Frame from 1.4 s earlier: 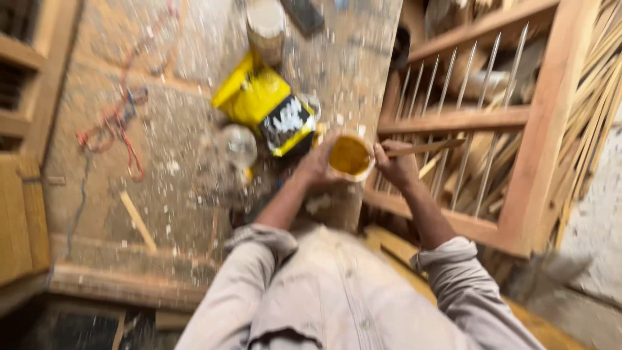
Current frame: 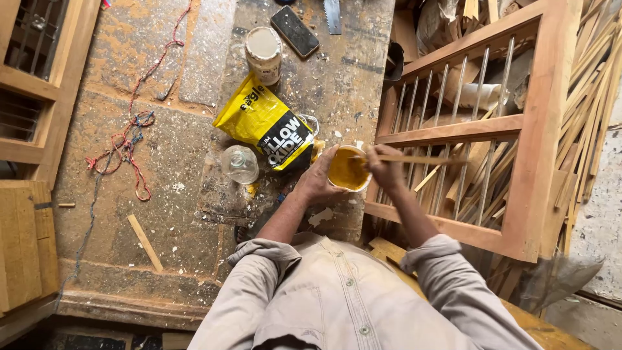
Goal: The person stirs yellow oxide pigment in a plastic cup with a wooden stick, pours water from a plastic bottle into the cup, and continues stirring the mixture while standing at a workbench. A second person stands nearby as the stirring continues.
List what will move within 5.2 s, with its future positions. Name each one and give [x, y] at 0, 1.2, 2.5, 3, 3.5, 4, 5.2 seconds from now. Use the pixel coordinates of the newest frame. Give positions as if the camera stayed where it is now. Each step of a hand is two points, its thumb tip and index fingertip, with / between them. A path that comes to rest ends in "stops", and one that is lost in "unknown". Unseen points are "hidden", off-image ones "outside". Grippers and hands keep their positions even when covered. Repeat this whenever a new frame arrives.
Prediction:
wooden stirring stick: [412, 159] [420, 170] [424, 171] [427, 176] [413, 178] [403, 168] [404, 163]
right hand: [365, 152]/[362, 160] [370, 161]/[366, 167] [374, 155]/[368, 162] [376, 159]/[372, 162] [369, 160]/[364, 167] [368, 160]/[366, 168] [360, 157]/[356, 164]

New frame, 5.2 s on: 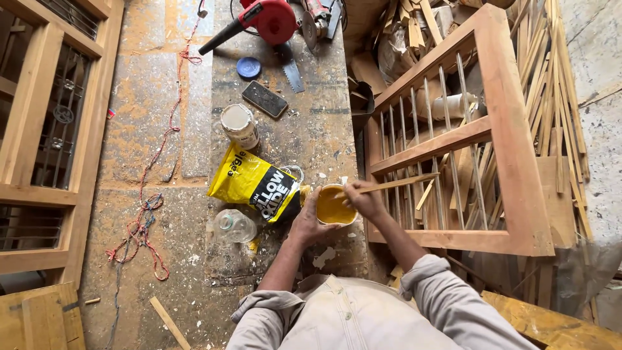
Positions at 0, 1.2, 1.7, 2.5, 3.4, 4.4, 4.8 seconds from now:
wooden stirring stick: [389, 185] [393, 182] [399, 185] [400, 185] [397, 188] [404, 193] [410, 194]
right hand: [347, 190]/[345, 197] [355, 197]/[355, 205] [358, 194]/[358, 205] [356, 196]/[356, 204] [357, 187]/[356, 196] [356, 191]/[352, 198] [361, 192]/[357, 198]

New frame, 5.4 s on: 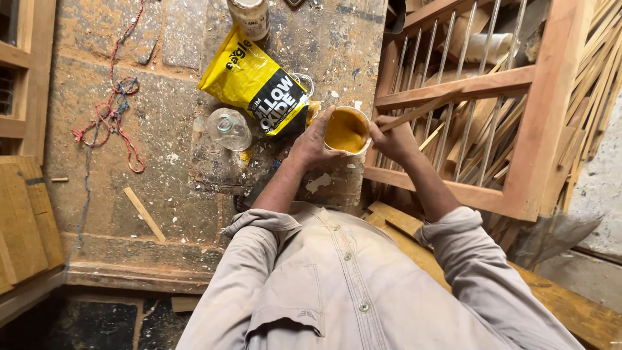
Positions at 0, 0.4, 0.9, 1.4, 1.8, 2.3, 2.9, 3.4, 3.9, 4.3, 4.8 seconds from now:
wooden stirring stick: [413, 114] [410, 93] [408, 103] [407, 128] [418, 145] [411, 134] [408, 135] [400, 133] [405, 140] [399, 131] [415, 137]
right hand: [368, 125]/[370, 136] [355, 104]/[353, 113] [349, 114]/[348, 124] [358, 120]/[354, 129] [360, 132]/[356, 139] [359, 130]/[355, 138] [360, 122]/[356, 129] [361, 118]/[358, 126] [366, 121]/[361, 129] [365, 123]/[363, 119] [368, 117]/[361, 124]

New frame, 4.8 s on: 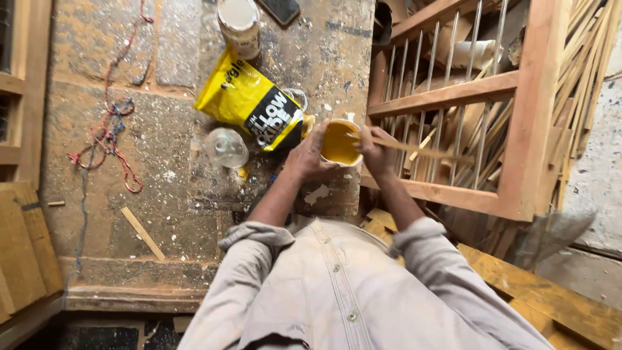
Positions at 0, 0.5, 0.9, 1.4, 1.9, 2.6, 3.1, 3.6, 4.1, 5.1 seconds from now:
wooden stirring stick: [412, 149] [411, 144] [416, 142] [413, 141] [423, 146] [409, 171] [417, 160] [428, 158] [431, 155] [431, 155]
yellow and black oxide pigment bag: [249, 100] [249, 100] [249, 100] [249, 100] [240, 92] [245, 92] [247, 103] [312, 93] [366, 151] [333, 185]
left hand: [337, 169]/[326, 119] [337, 168]/[326, 119] [335, 169]/[325, 120] [326, 172]/[318, 122] [294, 142]/[298, 111] [289, 134]/[296, 112] [288, 119]/[287, 102] [307, 87]/[304, 70] [350, 127]/[356, 116] [335, 147]/[325, 170]
right hand: [365, 132]/[359, 138] [362, 128]/[358, 136] [366, 141]/[363, 150] [365, 138]/[362, 148] [368, 135]/[364, 142] [361, 147]/[357, 153] [363, 154]/[358, 159] [371, 149]/[371, 149] [376, 162]/[379, 172] [336, 173]/[327, 169]

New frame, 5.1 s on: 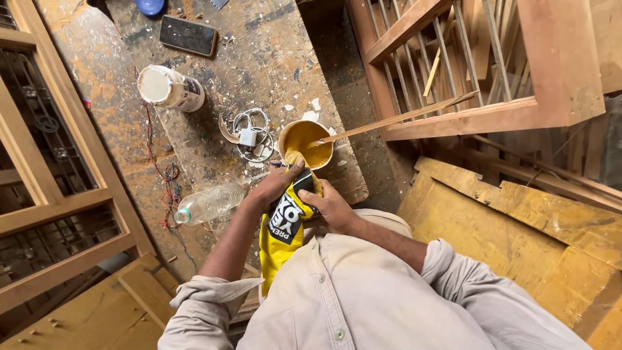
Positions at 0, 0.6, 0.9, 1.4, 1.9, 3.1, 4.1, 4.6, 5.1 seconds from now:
yellow and black oxide pigment bag: [289, 214] [287, 211] [288, 211] [290, 212] [289, 214] [299, 210] [277, 216] [250, 158] [248, 130]
left hand: [299, 160]/[306, 180] [294, 160]/[289, 182] [290, 157]/[281, 185] [288, 158]/[282, 186] [290, 163]/[293, 187] [293, 171]/[290, 183] [264, 216]/[258, 209] [240, 154]/[230, 151] [234, 125]/[237, 127]
right hand: [303, 190]/[301, 183] [304, 186]/[305, 191] [307, 187]/[310, 194] [311, 189]/[314, 199] [309, 188]/[316, 199] [320, 202]/[327, 207] [318, 190]/[316, 186] [284, 110]/[280, 108] [264, 81]/[260, 78]

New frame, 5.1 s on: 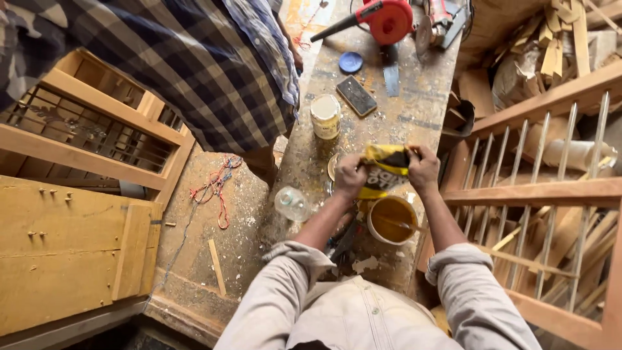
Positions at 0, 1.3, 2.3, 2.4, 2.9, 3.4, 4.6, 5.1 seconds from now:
wooden stirring stick: [491, 252] [491, 252] [469, 253] [466, 252] [472, 249] [471, 230] [463, 220] [469, 221]
yellow and black oxide pigment bag: [384, 170] [358, 164] [363, 164] stops
left hand: [369, 160]/[367, 163] [338, 165]/[325, 159] [359, 195]/[355, 181] [384, 218]/[378, 191] [395, 250]/[383, 197] stops
right hand: [412, 150]/[410, 146] [454, 248]/[452, 247] [433, 224]/[437, 228] [426, 220]/[429, 225] [428, 226]/[423, 226] [428, 224]/[426, 234] [421, 208]/[418, 222] [426, 210]/[424, 226]

